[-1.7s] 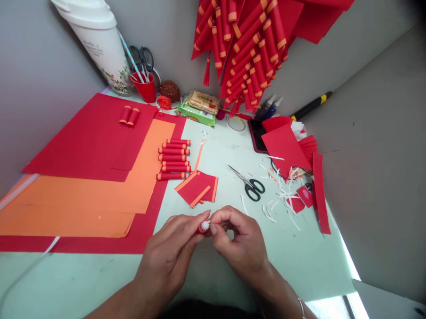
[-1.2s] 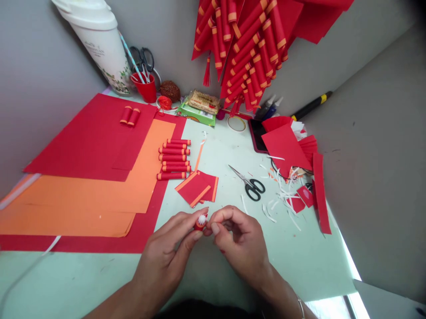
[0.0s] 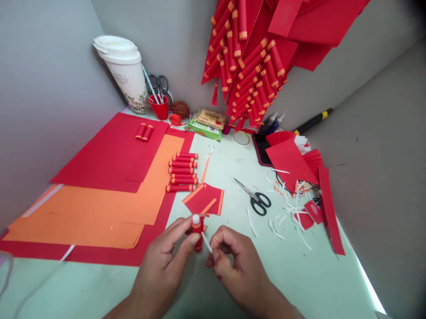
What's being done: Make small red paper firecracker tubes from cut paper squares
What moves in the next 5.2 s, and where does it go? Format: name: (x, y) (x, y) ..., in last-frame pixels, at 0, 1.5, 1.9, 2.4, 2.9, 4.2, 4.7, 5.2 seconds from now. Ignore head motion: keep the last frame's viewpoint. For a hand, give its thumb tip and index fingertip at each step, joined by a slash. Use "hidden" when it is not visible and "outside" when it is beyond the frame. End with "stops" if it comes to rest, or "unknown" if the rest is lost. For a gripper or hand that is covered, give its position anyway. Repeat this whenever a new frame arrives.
red paper tube with orange bands: (198, 234) (196, 233) (197, 236) (197, 243) (200, 243) (202, 246) (203, 243) (205, 254)
red marker with translucent white cap: (197, 230) (196, 233) (196, 234) (197, 241) (199, 241) (201, 244) (201, 241) (203, 252)
left hand: (198, 237)/(206, 228) (194, 226)/(193, 218) (195, 227)/(196, 217) (200, 233)/(204, 233) (197, 237)/(201, 227) (193, 232)/(197, 229) (196, 229)/(197, 224) (192, 241)/(194, 240)
right hand: (215, 255)/(215, 260) (194, 258)/(203, 264) (195, 262)/(204, 273) (198, 265)/(206, 280) (203, 266)/(220, 282) (202, 256)/(207, 270) (196, 259)/(203, 243) (203, 264)/(208, 267)

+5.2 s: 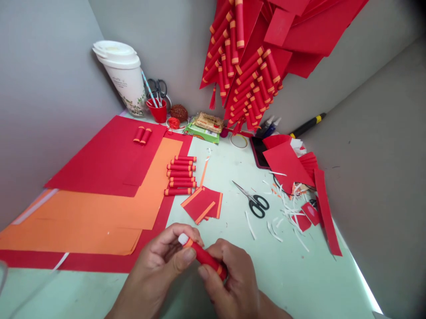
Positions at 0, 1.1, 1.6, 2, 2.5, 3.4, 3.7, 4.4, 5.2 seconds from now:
red paper tube with orange bands: (205, 258) (205, 239) (196, 238) (199, 236) (201, 246) (203, 252) (208, 246) (202, 249) (207, 254)
red marker with translucent white cap: (203, 256) (203, 238) (196, 238) (197, 235) (199, 245) (201, 251) (206, 245) (201, 249) (207, 254)
left hand: (193, 245)/(194, 244) (195, 232)/(194, 208) (190, 220)/(195, 231) (193, 229)/(196, 228) (194, 242)/(194, 241) (201, 252)/(200, 246) (203, 245)/(201, 228) (201, 249)/(198, 244) (209, 256)/(207, 253)
right hand: (203, 268)/(208, 272) (212, 251)/(210, 242) (202, 257)/(207, 239) (210, 247)/(210, 241) (204, 252)/(203, 249) (204, 257)/(202, 256) (207, 253)/(208, 251) (211, 256)/(212, 253) (214, 259)/(216, 254)

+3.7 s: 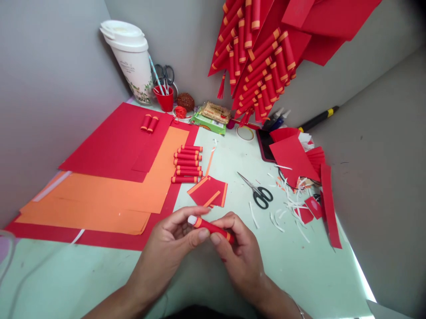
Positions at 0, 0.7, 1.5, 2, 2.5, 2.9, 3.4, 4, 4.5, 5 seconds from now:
left hand: (209, 228)/(207, 213) (207, 231)/(203, 228) (214, 238)/(213, 236) (212, 230)/(209, 222) (208, 230)/(209, 230) (210, 228)/(207, 218) (211, 234)/(210, 233) (208, 228)/(215, 223) (206, 228)/(210, 226) (203, 226)/(208, 223)
right hand: (213, 236)/(213, 234) (216, 238)/(217, 236) (219, 241)/(221, 236) (220, 233)/(223, 228) (213, 240)/(219, 218) (226, 231)/(228, 227) (226, 228)/(222, 232) (227, 223)/(223, 230) (226, 227)/(223, 226) (223, 228)/(222, 211)

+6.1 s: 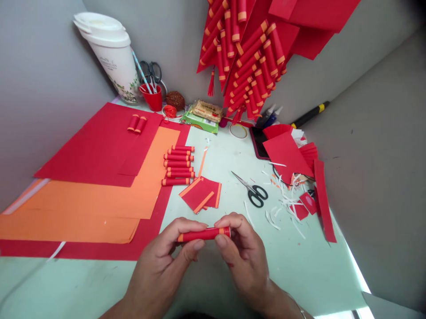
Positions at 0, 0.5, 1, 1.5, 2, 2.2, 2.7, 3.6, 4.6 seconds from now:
red paper tube with orange bands: (201, 235) (201, 234) (199, 229) (197, 227) (198, 226) (199, 227) (202, 231) (201, 229) (187, 219)
red marker with translucent white cap: (202, 235) (201, 233) (199, 229) (196, 227) (198, 226) (199, 226) (203, 230) (202, 228) (213, 213)
left hand: (200, 237)/(203, 232) (199, 237)/(202, 230) (195, 234)/(196, 229) (196, 233)/(194, 226) (199, 231)/(200, 222) (200, 232)/(200, 222) (203, 237)/(205, 228) (203, 233)/(197, 213) (187, 220)/(185, 218)
right hand: (218, 236)/(216, 235) (220, 232)/(217, 228) (218, 234)/(215, 222) (223, 223)/(217, 215) (222, 219)/(216, 216) (223, 218)/(216, 216) (217, 226)/(214, 223) (219, 226)/(213, 220) (232, 212)/(227, 204)

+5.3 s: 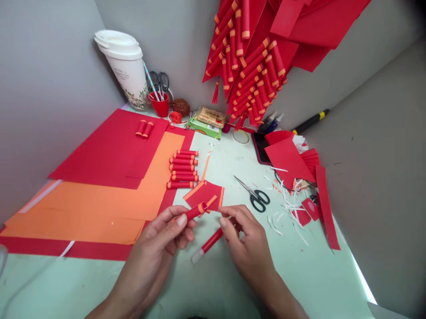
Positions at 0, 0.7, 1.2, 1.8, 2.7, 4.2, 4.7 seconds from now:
red paper tube with orange bands: (190, 214) (204, 228) (194, 234) (195, 230) (194, 218) stops
black-handled scissors: (254, 195) (254, 195) (254, 195) (254, 195) (251, 192) (229, 231) (227, 233)
left hand: (188, 215)/(187, 213) (197, 220)/(201, 238) (210, 233)/(207, 229) (200, 227)/(204, 228) (194, 213)/(198, 221) (198, 213)/(202, 223) (199, 214)/(202, 222)
right hand: (224, 222)/(217, 212) (218, 228)/(218, 229) (219, 223)/(211, 232) (232, 218)/(227, 207) (258, 199)/(253, 187) (238, 245)/(220, 224) (234, 247)/(217, 225)

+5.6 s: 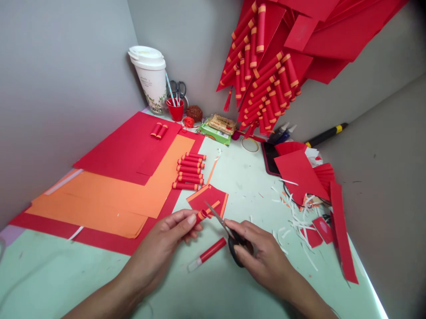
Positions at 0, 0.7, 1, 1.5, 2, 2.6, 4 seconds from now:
red paper tube with orange bands: (196, 220) (189, 220) (188, 221) (191, 221) (190, 221) (192, 230) (194, 158)
black-handled scissors: (230, 235) (230, 241) (227, 243) (227, 241) (231, 239) (252, 205) hidden
left hand: (197, 215)/(202, 220) (199, 221)/(196, 208) (199, 220)/(194, 212) (201, 223)/(196, 213) (201, 221)/(196, 212) (197, 215)/(204, 233) (205, 245)/(204, 245)
right hand: (235, 249)/(222, 223) (238, 259)/(221, 231) (233, 262)/(218, 234) (232, 260)/(219, 232) (235, 250)/(223, 228) (259, 214)/(253, 205) (202, 156)/(204, 154)

